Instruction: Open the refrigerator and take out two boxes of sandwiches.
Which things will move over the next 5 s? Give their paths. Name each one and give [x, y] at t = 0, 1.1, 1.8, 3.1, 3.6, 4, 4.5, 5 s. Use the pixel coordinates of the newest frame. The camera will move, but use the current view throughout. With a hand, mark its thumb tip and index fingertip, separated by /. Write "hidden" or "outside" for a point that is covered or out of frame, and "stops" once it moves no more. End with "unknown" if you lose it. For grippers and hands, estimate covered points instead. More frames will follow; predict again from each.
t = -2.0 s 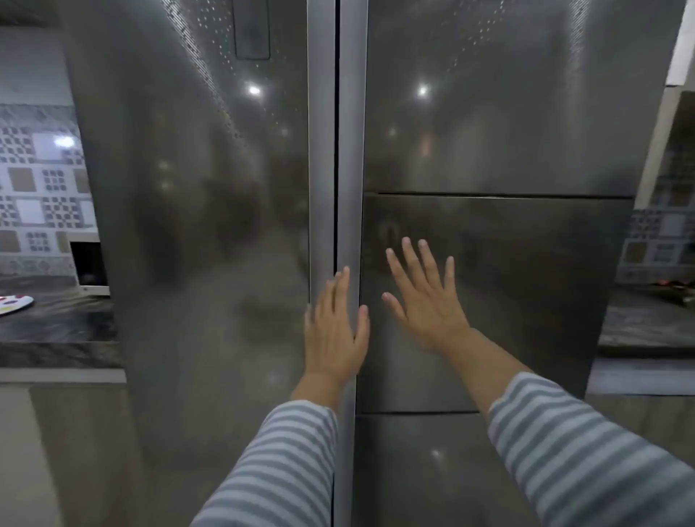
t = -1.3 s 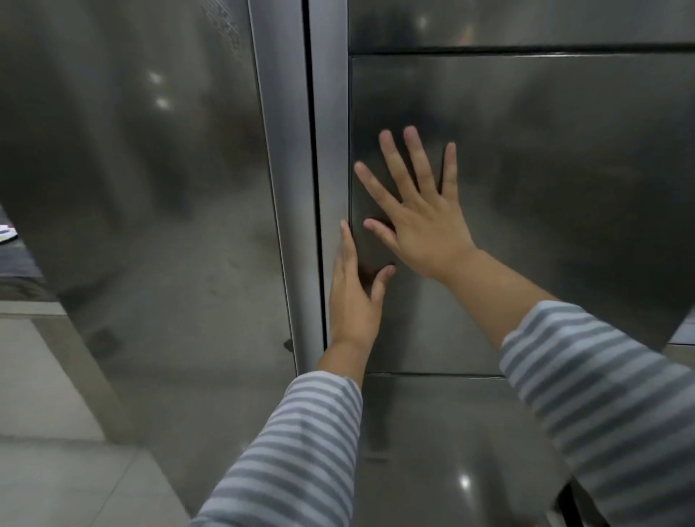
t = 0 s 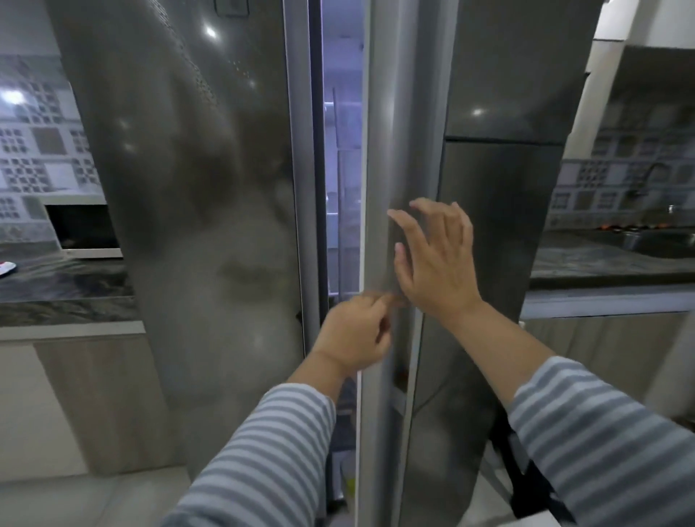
steel refrigerator door with shelves: [462, 261] [595, 282] [619, 292] [526, 191] stops
left hand: [386, 324]/[392, 301] [577, 359]/[545, 277] [613, 341]/[600, 271] [379, 293]/[372, 291] [376, 204]/[372, 200] [376, 195]/[363, 184] [372, 198]/[358, 180] [383, 201]/[366, 177]
right hand: [402, 245]/[400, 209] [619, 349]/[622, 272] [688, 340]/[660, 289] [398, 293]/[397, 300] [400, 211]/[398, 210] [390, 192]/[398, 182] [380, 199]/[390, 182] [395, 205]/[404, 184]

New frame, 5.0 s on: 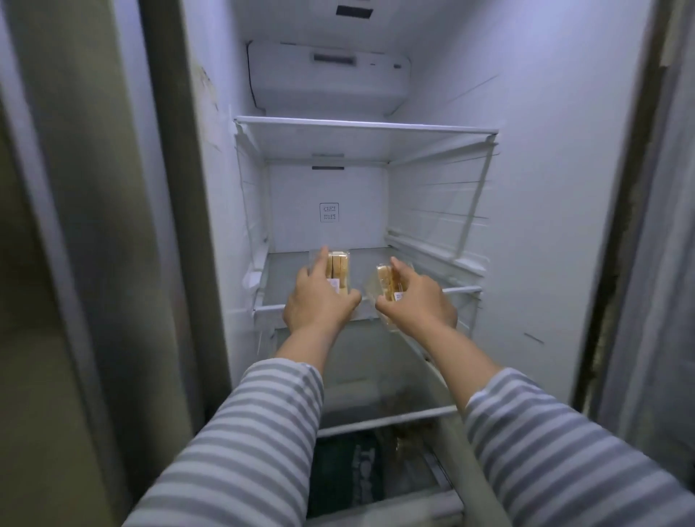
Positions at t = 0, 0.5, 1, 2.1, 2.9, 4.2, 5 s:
clear plastic sandwich box: [335, 274] outside hidden hidden outside outside outside
clear plastic sandwich box: [389, 284] outside outside outside outside outside outside
left hand: [356, 289]/[322, 244] outside unknown
right hand: [380, 295]/[392, 254] outside unknown

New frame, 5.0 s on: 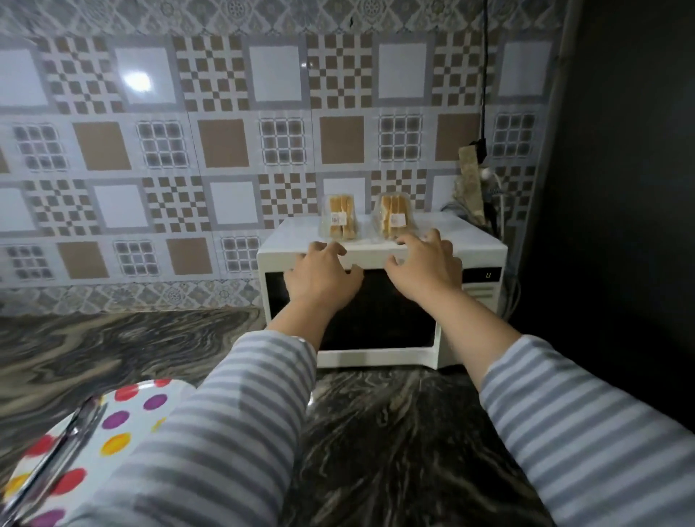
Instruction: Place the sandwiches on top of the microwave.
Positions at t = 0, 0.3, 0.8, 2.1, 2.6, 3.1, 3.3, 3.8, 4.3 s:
left hand: [356, 264]/[341, 248] [387, 464]/[381, 446] outside unknown
right hand: [390, 252]/[399, 238] [427, 447]/[428, 437] outside unknown

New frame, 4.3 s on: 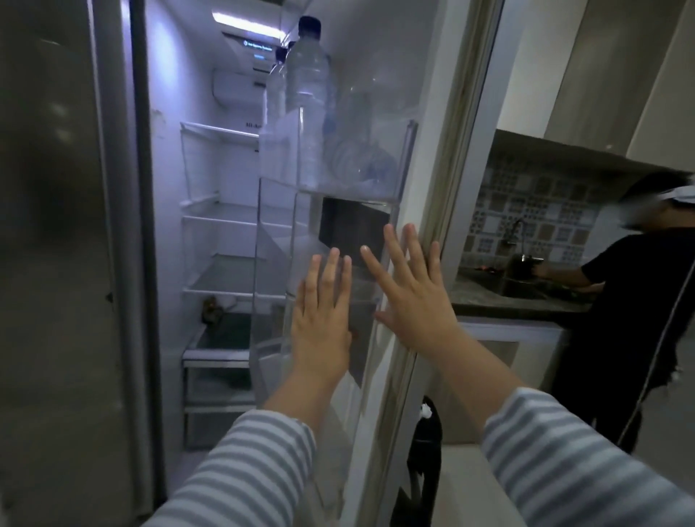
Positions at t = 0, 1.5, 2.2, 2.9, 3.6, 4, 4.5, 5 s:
steel refrigerator door with shelves: [364, 261] [235, 259] [253, 242] [254, 235] [242, 239] [222, 260] [222, 260] hidden
left hand: [349, 333]/[340, 257] [163, 298]/[150, 240] [167, 291]/[145, 235] [191, 283]/[171, 238] [189, 267]/[176, 229] [122, 321]/[124, 307] outside outside
right hand: [378, 318]/[369, 245] [194, 291]/[190, 245] [186, 286]/[191, 238] [208, 270]/[197, 233] [205, 264]/[199, 230] [149, 328]/[148, 300] outside outside

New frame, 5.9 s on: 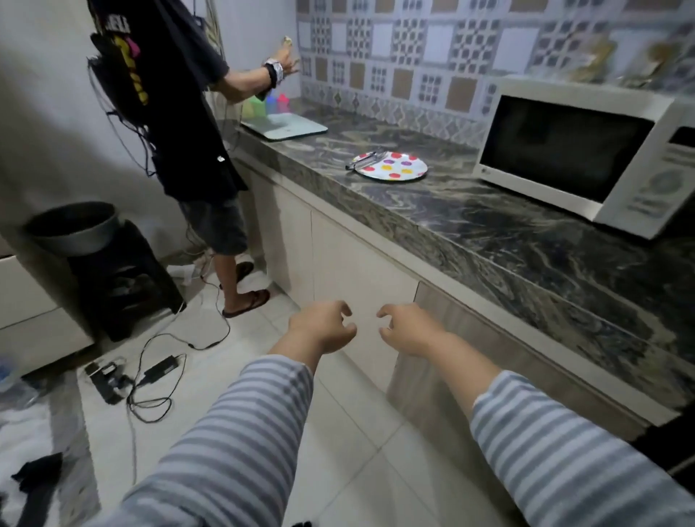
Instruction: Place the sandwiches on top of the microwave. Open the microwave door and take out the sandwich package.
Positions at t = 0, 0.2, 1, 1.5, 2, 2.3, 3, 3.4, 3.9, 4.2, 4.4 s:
white microwave door with dark window: [565, 150] [565, 150] [565, 150] [565, 150] [550, 132] [546, 137] [542, 155] [537, 161] [514, 175] [481, 178] [462, 173]
left hand: [353, 322]/[349, 311] [373, 262]/[372, 256] [585, 160]/[596, 141] [652, 166]/[662, 109] [644, 168]/[666, 110] [640, 165]/[669, 106] [620, 93]/[623, 75] [608, 102]/[612, 85] [539, 91]/[549, 86] [479, 70]/[489, 81] [454, 59]/[463, 79]
right hand: [380, 326]/[376, 313] [399, 273]/[395, 264] [616, 173]/[621, 159] [673, 146]/outside [669, 160]/outside [671, 159]/outside [648, 117]/[683, 80] [633, 123]/[667, 91] [533, 119]/[567, 92] [449, 108]/[476, 86] [423, 99]/[440, 82]

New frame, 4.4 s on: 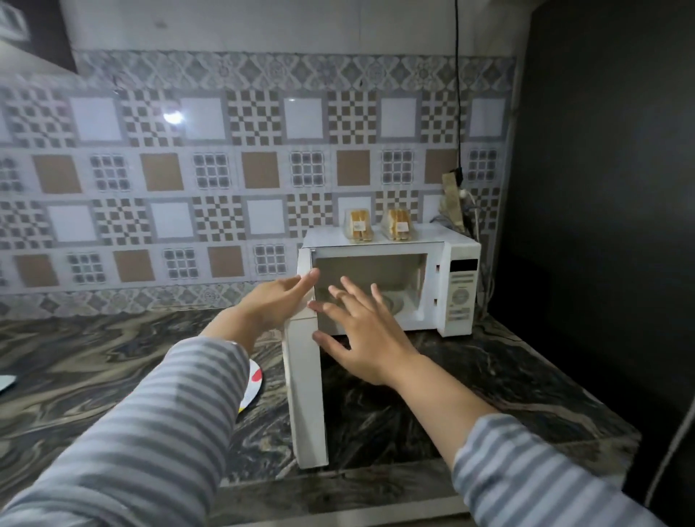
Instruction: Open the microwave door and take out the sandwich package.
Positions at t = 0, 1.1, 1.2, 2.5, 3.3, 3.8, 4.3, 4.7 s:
clear plastic sandwich box: [359, 225] [364, 218] [364, 217] [380, 306] [381, 358] [382, 366] stops
clear plastic sandwich box: [400, 224] [395, 216] [394, 216] [429, 311] [428, 353] [437, 360] stops
white microwave door with dark window: [303, 348] [232, 353] stops
left hand: [322, 270]/[311, 277] [376, 219]/[365, 198] [378, 219]/[365, 197] [397, 310]/[383, 281] [398, 367]/[385, 342] [381, 393]/[363, 359] stops
right hand: [313, 330]/[309, 297] [388, 216]/[389, 198] [386, 217]/[389, 194] [419, 324]/[422, 290] [420, 370]/[419, 337] [390, 393]/[383, 389] [390, 393]/[383, 388] [394, 394]/[382, 378]

